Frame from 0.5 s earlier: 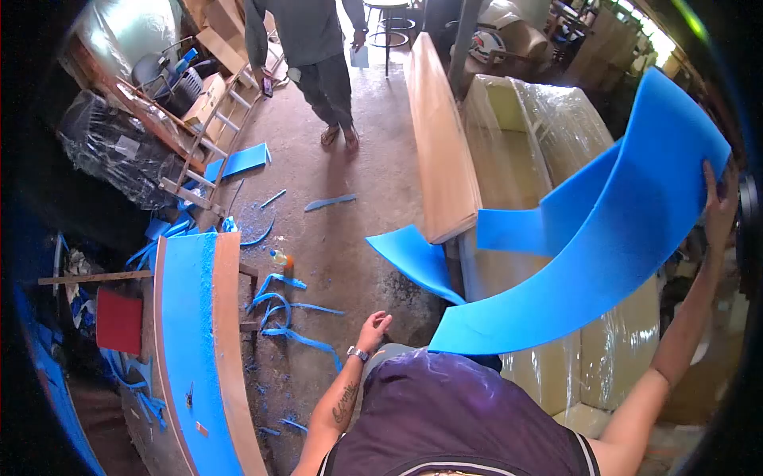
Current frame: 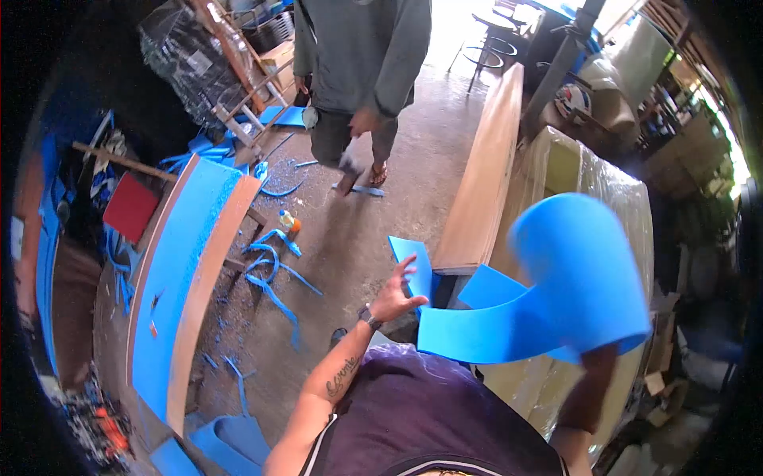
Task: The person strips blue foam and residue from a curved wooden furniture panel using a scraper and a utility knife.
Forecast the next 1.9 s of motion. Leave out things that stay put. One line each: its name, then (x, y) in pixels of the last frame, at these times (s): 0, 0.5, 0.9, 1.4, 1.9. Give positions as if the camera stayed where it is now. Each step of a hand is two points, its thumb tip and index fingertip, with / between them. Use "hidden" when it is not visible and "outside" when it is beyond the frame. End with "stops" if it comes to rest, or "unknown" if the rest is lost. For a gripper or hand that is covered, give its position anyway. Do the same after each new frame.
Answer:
large blue foam sheet: (572, 286) (531, 284) (430, 256) (165, 322) (214, 333)
left hand: (424, 301)/(412, 259) (451, 321)/(445, 281) (389, 321)/(384, 300) (157, 357)/(155, 357) (204, 341)/(207, 336)
right hand: (597, 328)/(613, 313) (562, 333)/(567, 325) (502, 236)/(493, 215) (378, 315)/(391, 314) (297, 267)/(310, 269)

